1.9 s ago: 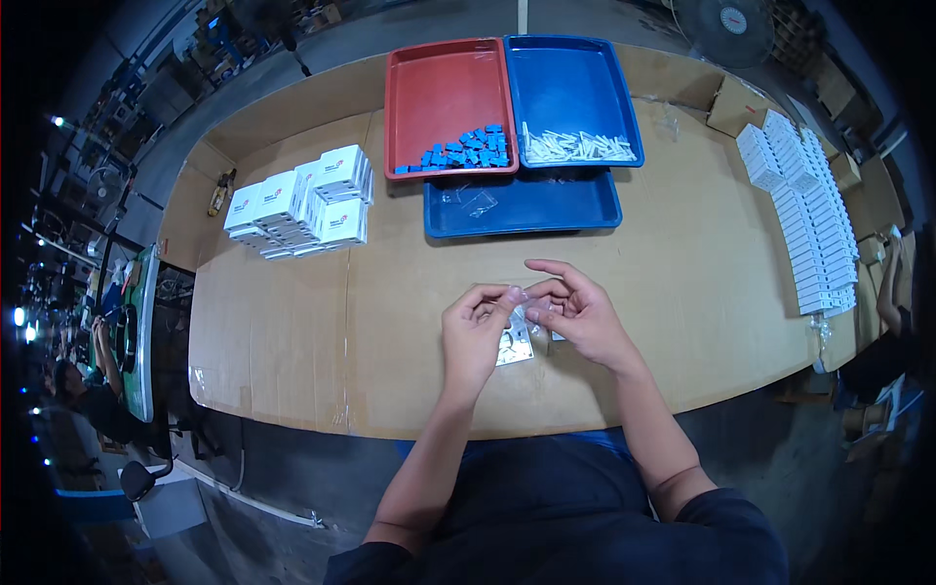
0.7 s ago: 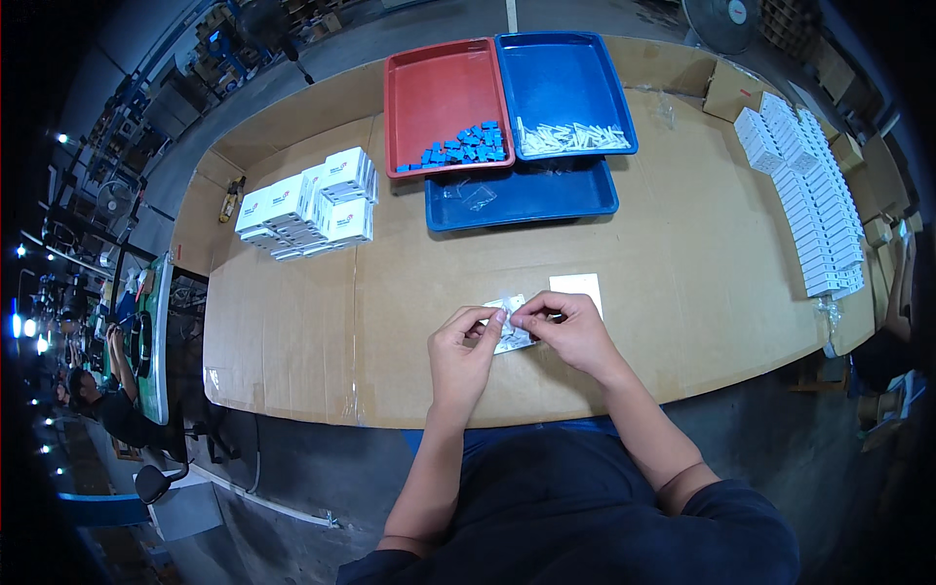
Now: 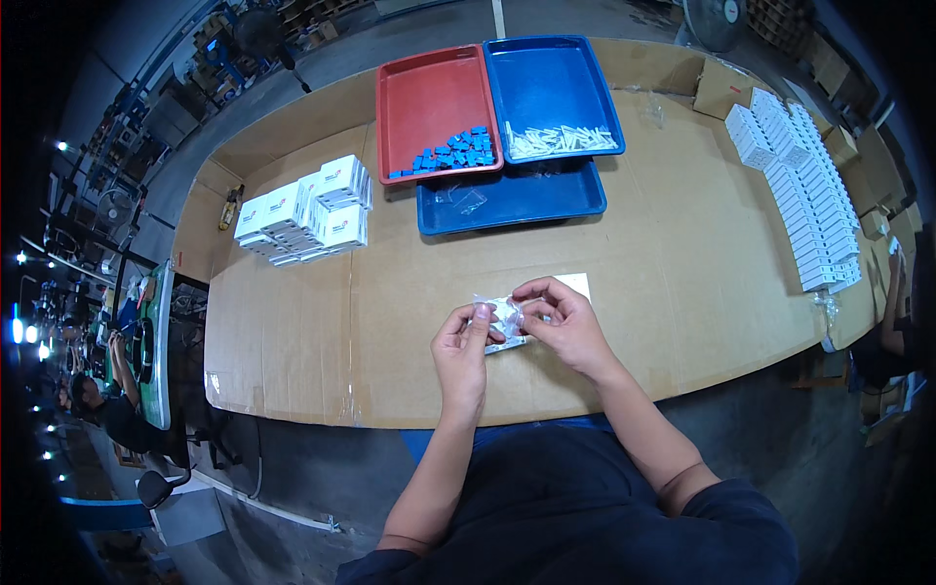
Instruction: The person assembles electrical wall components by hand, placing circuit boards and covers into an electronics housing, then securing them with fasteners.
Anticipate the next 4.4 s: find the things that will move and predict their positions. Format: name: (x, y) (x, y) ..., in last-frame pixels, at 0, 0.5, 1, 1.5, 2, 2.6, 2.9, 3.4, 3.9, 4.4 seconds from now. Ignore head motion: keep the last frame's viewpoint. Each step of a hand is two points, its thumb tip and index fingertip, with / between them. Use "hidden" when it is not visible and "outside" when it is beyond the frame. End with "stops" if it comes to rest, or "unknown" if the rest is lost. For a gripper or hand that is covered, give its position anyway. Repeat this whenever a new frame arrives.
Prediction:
small clear plastic bag: (499, 314) (501, 318) (504, 331) (493, 332) (523, 349) (515, 371) (520, 385) (529, 387) (527, 387) (497, 346)
left hand: (482, 308)/(492, 309) (482, 310)/(485, 305) (527, 341)/(515, 303) (513, 339)/(502, 316) (517, 354)/(528, 353) (502, 348)/(534, 357) (510, 361)/(542, 368) (523, 368)/(551, 369) (521, 367)/(548, 368) (478, 331)/(511, 321)
right hand: (520, 317)/(517, 302) (525, 310)/(515, 305) (522, 318)/(521, 308) (525, 314)/(520, 305) (519, 348)/(507, 360) (555, 153)/(554, 155) (563, 137)/(555, 137) (560, 141)/(559, 141) (558, 123)/(558, 121) (550, 263)/(547, 255)

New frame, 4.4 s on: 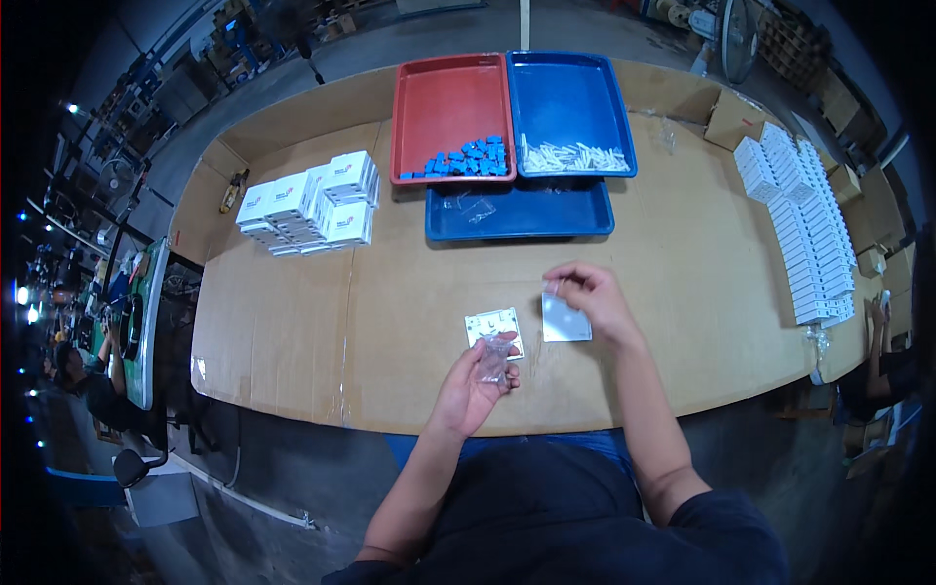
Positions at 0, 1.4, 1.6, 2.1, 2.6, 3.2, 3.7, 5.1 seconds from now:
small clear plastic bag: (494, 360) (516, 366) (519, 364) (527, 357) (530, 369) (526, 365) (526, 362) (547, 344)
white plastic wall plug: hidden hidden hidden hidden hidden hidden (612, 135) (551, 334)
left hand: (477, 343)/(509, 336) (497, 346)/(525, 341) (500, 345)/(527, 339) (512, 342)/(535, 332) (522, 343)/(544, 339) (512, 347)/(541, 348) (511, 345)/(543, 344) (533, 322)/(559, 322)
right hand: (554, 282)/(551, 273) (508, 351)/(509, 345) (512, 348)/(508, 351) (521, 343)/(514, 348) (528, 358)/(535, 365) (618, 155)/(612, 150) (623, 132)/(620, 131) (561, 334)/(548, 336)

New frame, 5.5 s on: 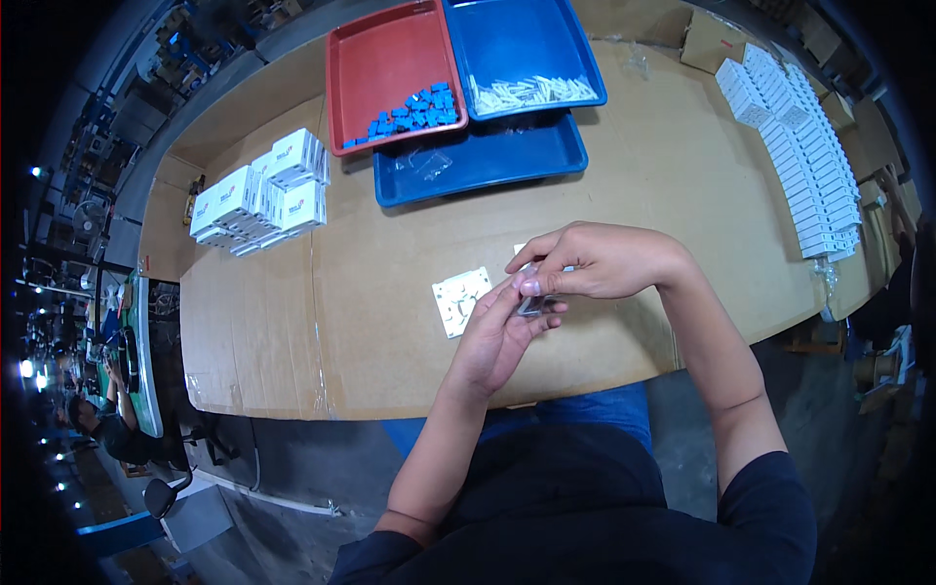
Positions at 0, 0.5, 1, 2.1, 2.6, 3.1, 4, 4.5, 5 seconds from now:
small clear plastic bag: (531, 295) (523, 302) (519, 339) (495, 334) (491, 319) (503, 342) (501, 340) (504, 344) (498, 336)
white plastic wall plug: (520, 305) (516, 316) (515, 354) (495, 351) (489, 339) (504, 356) hidden hidden hidden
white plastic wall plug: hidden hidden hidden (539, 91) (517, 287) hidden hidden hidden hidden
left hand: (509, 278)/(540, 271) (506, 288)/(531, 278) (500, 319)/(537, 321) (475, 320)/(509, 312) (468, 305)/(506, 294) (487, 324)/(520, 320) (489, 323)/(511, 309) (493, 327)/(516, 313) (482, 325)/(515, 315)
right hand: (534, 290)/(525, 294) (525, 301)/(525, 302) (543, 98)/(534, 102) (534, 95)/(531, 93) (525, 291)/(518, 277) (516, 327)/(502, 322) (498, 332)/(488, 334) (495, 335)/(493, 334) (530, 113)/(525, 111)

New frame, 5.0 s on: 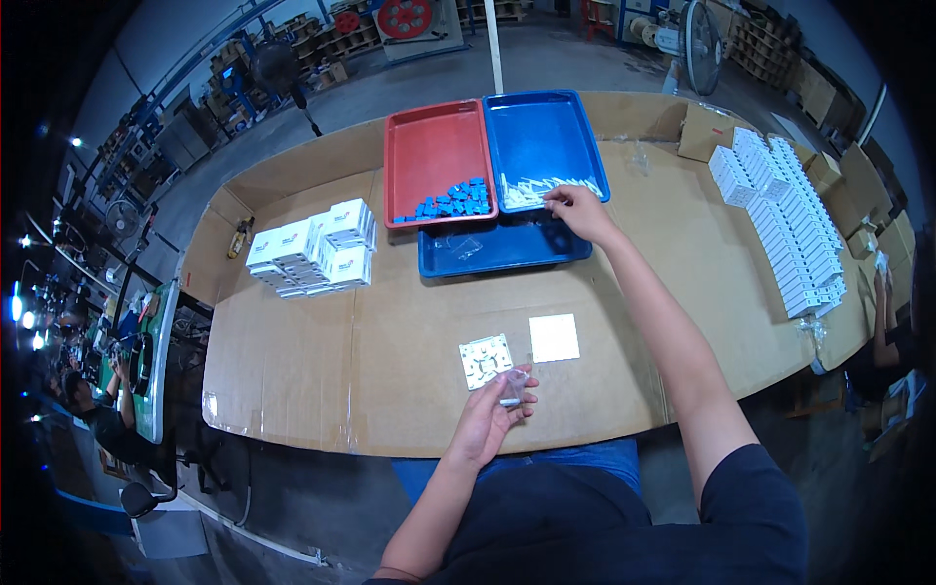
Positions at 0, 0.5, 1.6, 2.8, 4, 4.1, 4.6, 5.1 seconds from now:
small clear plastic bag: (512, 388) (506, 404) (521, 365) (483, 362) (518, 378) (516, 382) (518, 383) (518, 371)
white plastic wall plug: hidden (534, 185) (525, 351) hidden hidden hidden hidden hidden
white plastic wall plug: hidden hidden hidden (588, 190) (524, 365) (519, 370) hidden hidden
left hand: (499, 376)/(527, 371) (491, 392)/(518, 385) (509, 346)/(533, 344) (462, 354)/(501, 341) (504, 362)/(532, 360) (503, 366)/(530, 366) (508, 369)/(533, 369) (516, 377)/(526, 368)
right hand: (548, 205)/(544, 203) (533, 185)/(533, 180) (531, 349)/(521, 346) (596, 190)/(587, 187) (538, 362)/(532, 357) (529, 370)/(523, 365) (538, 379)/(533, 374) (527, 372)/(525, 357)

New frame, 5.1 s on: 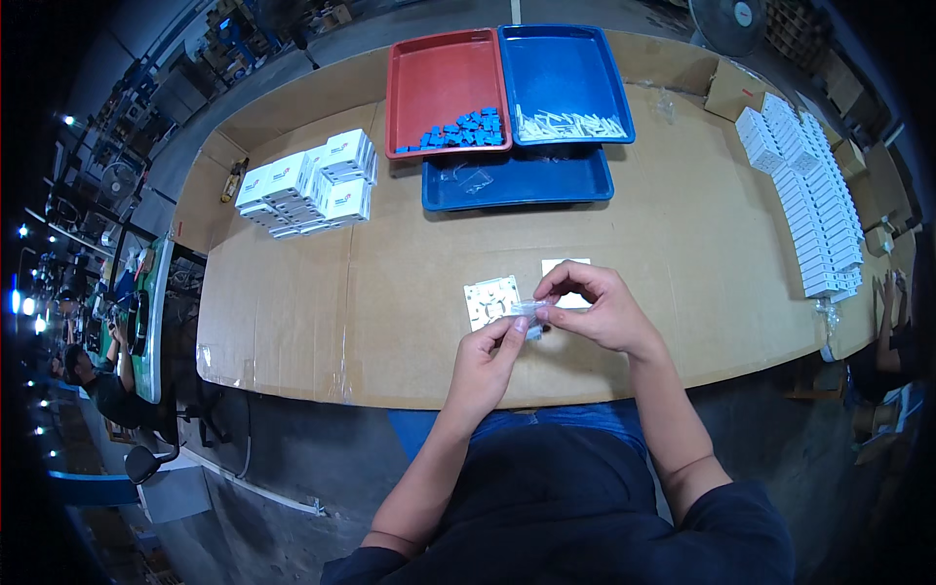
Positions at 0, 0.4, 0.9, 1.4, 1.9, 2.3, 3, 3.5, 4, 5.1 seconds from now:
small clear plastic bag: (529, 317) (514, 313) (515, 317) (518, 317) (522, 319) (521, 316) (518, 326) (523, 315) (523, 314) (510, 311)
left hand: (527, 324)/(538, 314) (504, 312)/(511, 306) (501, 313)/(507, 306) (499, 313)/(505, 306) (506, 319)/(508, 309) (512, 319)/(511, 307) (505, 320)/(508, 321) (506, 320)/(522, 321) (500, 314)/(503, 305) (499, 327)/(483, 300)
right hand: (540, 320)/(538, 302) (526, 313)/(525, 294) (527, 310)/(528, 303) (529, 312)/(529, 305) (532, 313)/(530, 309) (527, 319)/(523, 313) (528, 322)/(523, 320) (544, 317)/(532, 313) (536, 320)/(528, 289) (531, 317)/(525, 288)

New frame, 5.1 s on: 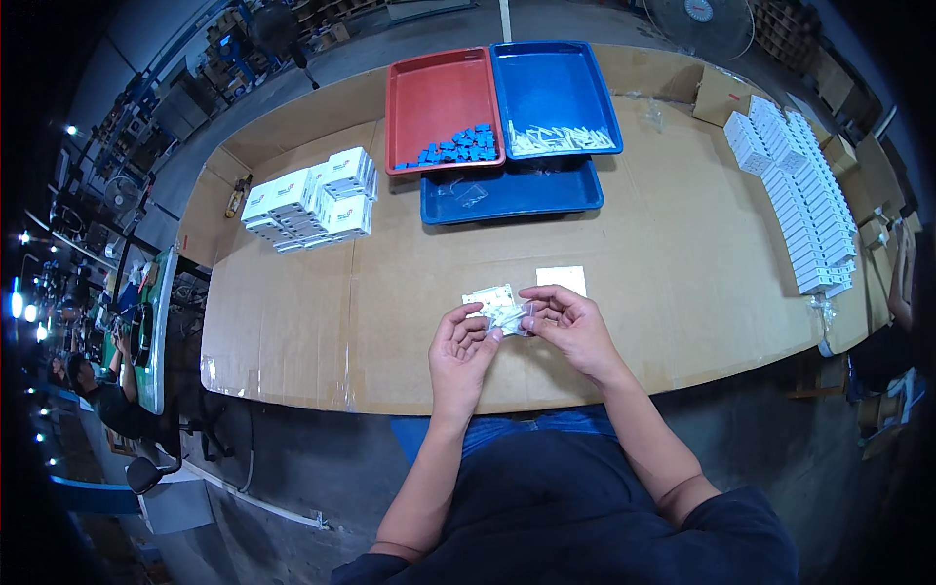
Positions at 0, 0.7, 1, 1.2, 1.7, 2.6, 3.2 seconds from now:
left hand: (496, 332)/(480, 307) (479, 331)/(474, 316) (482, 330)/(483, 317) (484, 327)/(487, 319) (495, 325)/(502, 325) (482, 324)/(479, 314) (486, 322)/(483, 316)
right hand: (526, 322)/(520, 294) (524, 324)/(521, 304) (529, 317)/(527, 309) (532, 313)/(527, 309) (534, 323)/(519, 325) (508, 316)/(507, 308) (516, 318)/(514, 313)

